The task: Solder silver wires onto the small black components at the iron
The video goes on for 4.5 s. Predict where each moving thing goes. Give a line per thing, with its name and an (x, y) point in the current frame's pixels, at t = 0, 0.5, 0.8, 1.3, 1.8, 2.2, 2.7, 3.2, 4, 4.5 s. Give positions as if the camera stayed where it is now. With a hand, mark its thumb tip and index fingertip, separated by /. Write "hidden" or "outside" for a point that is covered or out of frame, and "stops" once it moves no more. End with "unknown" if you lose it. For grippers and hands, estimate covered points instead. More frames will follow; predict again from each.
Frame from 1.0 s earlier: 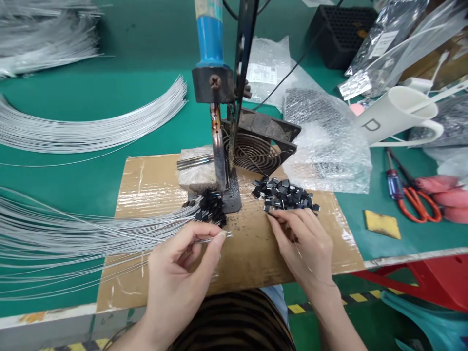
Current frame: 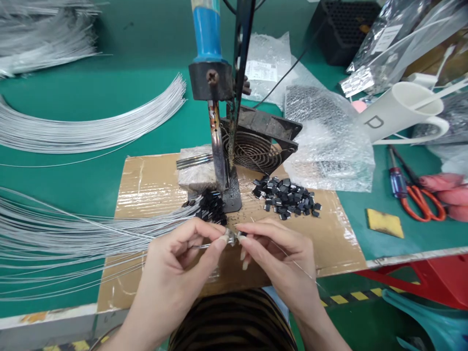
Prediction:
pair of thin silver wires: (121, 231) (120, 228) (121, 226) (121, 219) (119, 211) (119, 209) (119, 205) (119, 202) stops
small black component: (238, 237) (236, 241) (236, 239) (234, 224) (230, 211) (228, 205) (227, 200) stops
length of solder wire: (288, 257) (279, 254) (279, 255) (279, 257) (270, 248) (267, 239) (266, 234) (264, 230) stops
left hand: (226, 240)/(227, 249) (227, 240)/(227, 251) (228, 238)/(227, 248) (223, 226)/(222, 233) (219, 212)/(220, 218) (218, 207)/(219, 213) (218, 204)/(219, 207) (216, 200)/(215, 204) stops
right hand: (242, 241)/(236, 231) (236, 247)/(227, 232) (241, 243)/(230, 229) (267, 233)/(264, 250) (244, 226)/(252, 241) (241, 217)/(248, 233) (239, 214)/(247, 226) (237, 209)/(246, 222) stops

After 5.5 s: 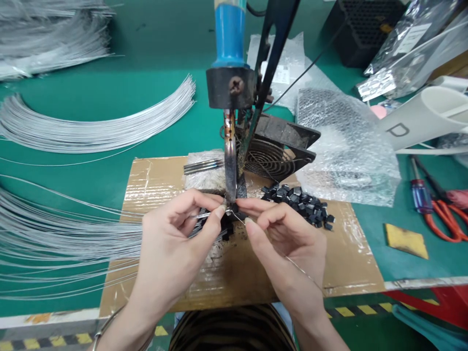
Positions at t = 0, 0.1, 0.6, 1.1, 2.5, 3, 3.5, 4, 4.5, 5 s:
right hand: (246, 221)/(253, 237) (246, 220)/(253, 236) (246, 219)/(253, 235) (245, 219)/(251, 235) (245, 220)/(250, 235) (245, 219)/(249, 234) (244, 218)/(249, 232) (245, 218)/(250, 233) (241, 222)/(246, 235) (243, 224)/(245, 233)

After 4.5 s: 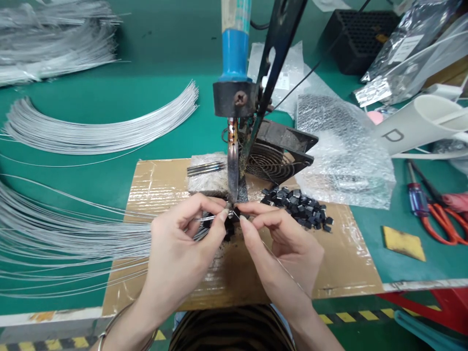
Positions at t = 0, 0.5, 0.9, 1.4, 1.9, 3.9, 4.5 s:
pair of thin silver wires: (122, 212) (123, 212) (123, 213) (112, 226) hidden hidden hidden
length of solder wire: (273, 254) (272, 256) (272, 255) (350, 234) (344, 241) (242, 307) (267, 288)
pair of thin silver wires: hidden hidden hidden hidden hidden (65, 291) (86, 288)
left hand: (225, 213)/(227, 219) (225, 214)/(227, 221) (224, 215)/(227, 221) (198, 230)/(205, 225) (156, 142)/(151, 137) (133, 250)/(124, 242) (100, 249)/(118, 254)
right hand: (243, 223)/(247, 234) (244, 225)/(246, 233) (245, 225)/(247, 235) (382, 223)/(331, 209) (364, 232)/(315, 215) (197, 296)/(202, 317) (226, 282)/(235, 300)

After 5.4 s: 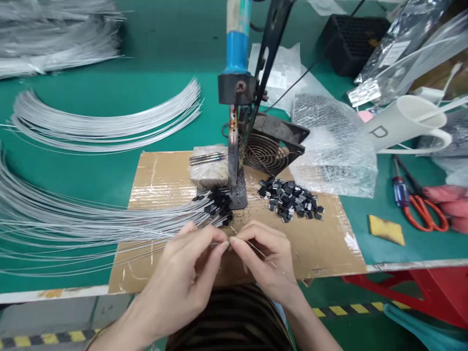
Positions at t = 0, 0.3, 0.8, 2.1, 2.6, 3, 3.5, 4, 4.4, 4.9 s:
length of solder wire: (263, 254) (270, 251) (267, 252) (268, 243) (264, 240) (265, 239) (268, 238) (265, 241) (266, 242) (266, 238)
pair of thin silver wires: (117, 243) (131, 238) stops
left hand: (219, 247)/(228, 252) (224, 242)/(223, 256) (226, 242)/(231, 244) (229, 233)/(225, 248) (229, 236)/(225, 249) (226, 235)/(226, 245) (224, 231)/(223, 239) (226, 235)/(226, 239) (226, 237)/(225, 243) (229, 237)/(227, 248)
right hand: (234, 240)/(235, 256) (240, 239)/(242, 251) (239, 237)/(242, 250) (239, 238)/(234, 238) (240, 236)/(236, 245) (243, 232)/(238, 239) (245, 230)/(237, 230) (238, 234)/(234, 233) (240, 236)/(236, 238) (241, 235)/(239, 246)

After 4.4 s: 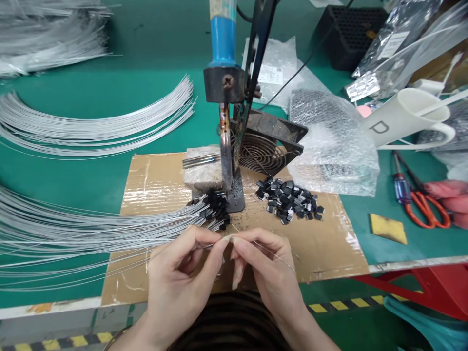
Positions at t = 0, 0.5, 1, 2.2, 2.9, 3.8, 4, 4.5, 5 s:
length of solder wire: (264, 249) (263, 245) (264, 249) (293, 250) (275, 246) (268, 239) (269, 235) (268, 229) (268, 228)
pair of thin silver wires: (118, 249) (118, 250) (119, 249) (121, 247) (123, 244) (123, 220) (123, 215) (123, 208) (123, 203)
small black component: hidden hidden hidden (251, 228) (233, 237) (231, 206) (231, 202) (231, 195) (230, 195)
left hand: (222, 244)/(221, 250) (225, 244)/(223, 256) (223, 243)/(222, 249) (220, 239)/(220, 245) (228, 235)/(229, 247) (222, 210)/(221, 214) (223, 206)/(222, 210) (220, 200)/(222, 205) (218, 199)/(220, 205)
right hand: (236, 243)/(232, 245) (237, 243)/(235, 254) (239, 239)/(234, 242) (251, 227)/(253, 225) (239, 229)/(237, 234) (243, 218)/(249, 231) (242, 212)/(247, 224) (240, 207)/(246, 218) (241, 206)/(247, 217)

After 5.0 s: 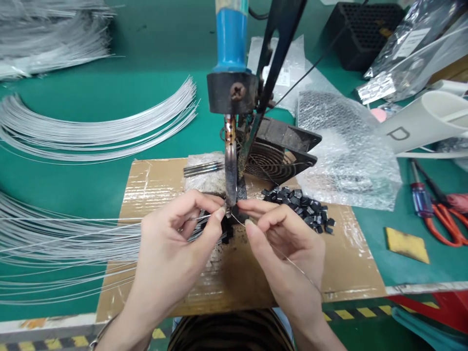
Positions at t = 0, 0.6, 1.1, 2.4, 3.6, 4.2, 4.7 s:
length of solder wire: (277, 252) (277, 253) (276, 253) (273, 258) (272, 259) (271, 259) (267, 261)
pair of thin silver wires: (117, 221) (112, 222) (112, 222) (111, 222) (108, 223) stops
right hand: (246, 222)/(253, 237) (247, 223)/(254, 240) (246, 224)/(253, 241) (243, 228)/(248, 239) (243, 227)/(245, 237) (243, 228)/(246, 237) (241, 229)/(242, 235)

